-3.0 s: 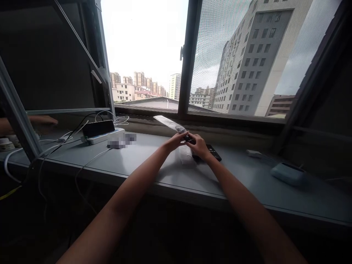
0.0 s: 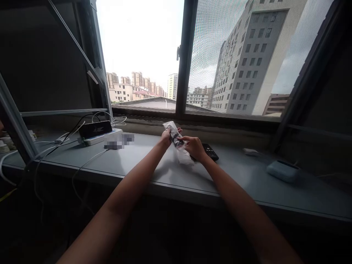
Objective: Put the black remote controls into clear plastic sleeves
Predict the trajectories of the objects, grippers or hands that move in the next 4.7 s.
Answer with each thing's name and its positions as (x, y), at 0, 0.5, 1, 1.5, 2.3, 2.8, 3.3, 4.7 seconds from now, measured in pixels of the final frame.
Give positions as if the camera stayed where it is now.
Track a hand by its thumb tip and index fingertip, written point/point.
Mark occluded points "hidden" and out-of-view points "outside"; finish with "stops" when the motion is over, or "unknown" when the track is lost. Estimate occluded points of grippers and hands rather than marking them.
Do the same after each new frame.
black remote control: (175, 137) (179, 139) (162, 138) hidden hidden (157, 147) stops
clear plastic sleeve: (174, 135) (179, 139) (162, 140) (164, 151) (157, 146) stops
clear plastic sleeve: (185, 157) (185, 157) (185, 157) (185, 157) (184, 151) (191, 141) (191, 140) (193, 139)
left hand: (170, 127)/(176, 125) (176, 132)/(178, 131) (163, 131)/(161, 132) (168, 140)/(164, 136) (173, 140)/(169, 137) (193, 136)/(189, 143) (193, 141)/(192, 140) (189, 142)/(194, 140)
right hand: (179, 145)/(177, 139) (185, 143)/(181, 139) (179, 148)/(173, 149) (179, 165)/(174, 154) (181, 147)/(180, 148) (191, 137)/(191, 139) (195, 139)/(192, 136) (196, 141)/(195, 135)

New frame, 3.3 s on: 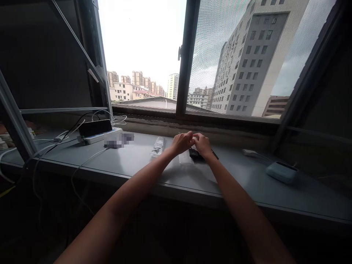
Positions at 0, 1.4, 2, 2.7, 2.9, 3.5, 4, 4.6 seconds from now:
clear plastic sleeve: (191, 140) (193, 139) (183, 135) (177, 134) (173, 130) (176, 131) (171, 129) (166, 127)
black remote control: (215, 154) (215, 154) (215, 154) (215, 154) (215, 154) (215, 154) (209, 150) (206, 147)
right hand: (195, 139)/(192, 137) (196, 141)/(195, 135) (190, 140)/(184, 129) (189, 143)/(180, 133) (190, 143)/(181, 132) (189, 143)/(181, 135) (194, 139)/(194, 134) (206, 150)/(209, 151)

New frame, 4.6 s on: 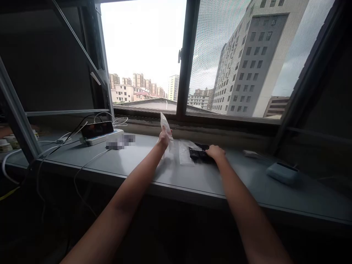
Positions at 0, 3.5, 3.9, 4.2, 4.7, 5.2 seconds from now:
clear plastic sleeve: (166, 128) (150, 133) (155, 128) (165, 124) (158, 127) (176, 128)
black remote control: (206, 148) (176, 144) (175, 139) (177, 137) (175, 142) (182, 136)
left hand: (162, 123)/(170, 128) (143, 133)/(151, 127) (153, 126)/(162, 125) (167, 124)/(174, 125) (157, 126)/(166, 125) (174, 126)/(185, 128)
right hand: (206, 151)/(209, 151) (185, 150)/(181, 144) (179, 147)/(180, 137) (178, 143)/(183, 134) (177, 154)/(174, 135) (179, 144)/(180, 129)

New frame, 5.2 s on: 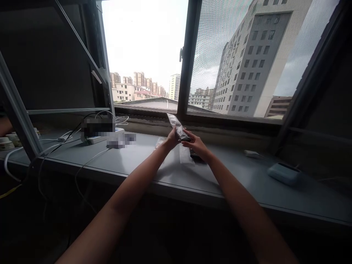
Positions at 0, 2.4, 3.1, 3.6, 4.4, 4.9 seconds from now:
clear plastic sleeve: (177, 127) (169, 142) (171, 145) (172, 144) (167, 145) (164, 146)
black remote control: (183, 135) (169, 142) (172, 144) (173, 143) (168, 145) (164, 146)
clear plastic sleeve: (186, 156) (186, 156) (186, 156) (187, 152) (189, 142) (192, 140)
left hand: (175, 125)/(186, 127) (171, 134)/(171, 133) (176, 137)/(176, 139) (178, 147)/(174, 141) (181, 134)/(179, 134) (194, 138)/(191, 141)
right hand: (180, 144)/(181, 129) (177, 155)/(170, 155) (183, 151)/(182, 144) (183, 168)/(178, 158) (185, 142)/(187, 144) (193, 135)/(194, 138)

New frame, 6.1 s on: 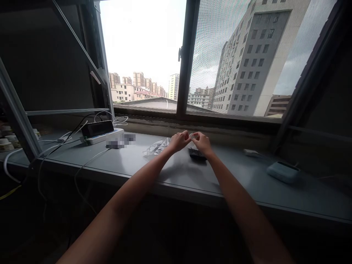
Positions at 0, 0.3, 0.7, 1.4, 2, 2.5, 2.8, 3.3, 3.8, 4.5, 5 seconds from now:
clear plastic sleeve: (191, 139) (192, 138) (192, 139) (193, 141) (195, 141) (183, 132) (180, 132) (175, 133) (172, 133) (176, 133) (176, 132)
left hand: (191, 138)/(188, 140) (190, 140)/(189, 142) (192, 142)/(188, 142) (188, 142)/(187, 143) (193, 142)/(189, 145) (181, 124)/(186, 130) (179, 124)/(181, 130) (170, 122)/(174, 126) (162, 123)/(167, 124) (171, 124)/(176, 127) (173, 124)/(176, 126)
right hand: (192, 139)/(191, 137) (190, 140)/(191, 136) (194, 141)/(193, 138) (194, 143)/(194, 140) (198, 142)/(195, 140) (191, 140)/(184, 129) (190, 142)/(183, 130) (191, 144)/(182, 130) (190, 144)/(183, 130) (189, 145)/(182, 131) (189, 145)/(182, 134)

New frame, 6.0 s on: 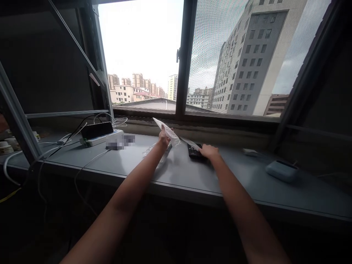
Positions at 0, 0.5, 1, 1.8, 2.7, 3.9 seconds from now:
clear plastic sleeve: (167, 132) (168, 131) (169, 135) (170, 138) stops
black remote control: (194, 146) (194, 146) (197, 148) (198, 150) (205, 130) (199, 128)
right hand: (200, 148)/(203, 148) (197, 146)/(196, 147) (179, 150)/(180, 153) (195, 149)/(196, 148) (210, 132)/(200, 128) (208, 135)/(203, 131)

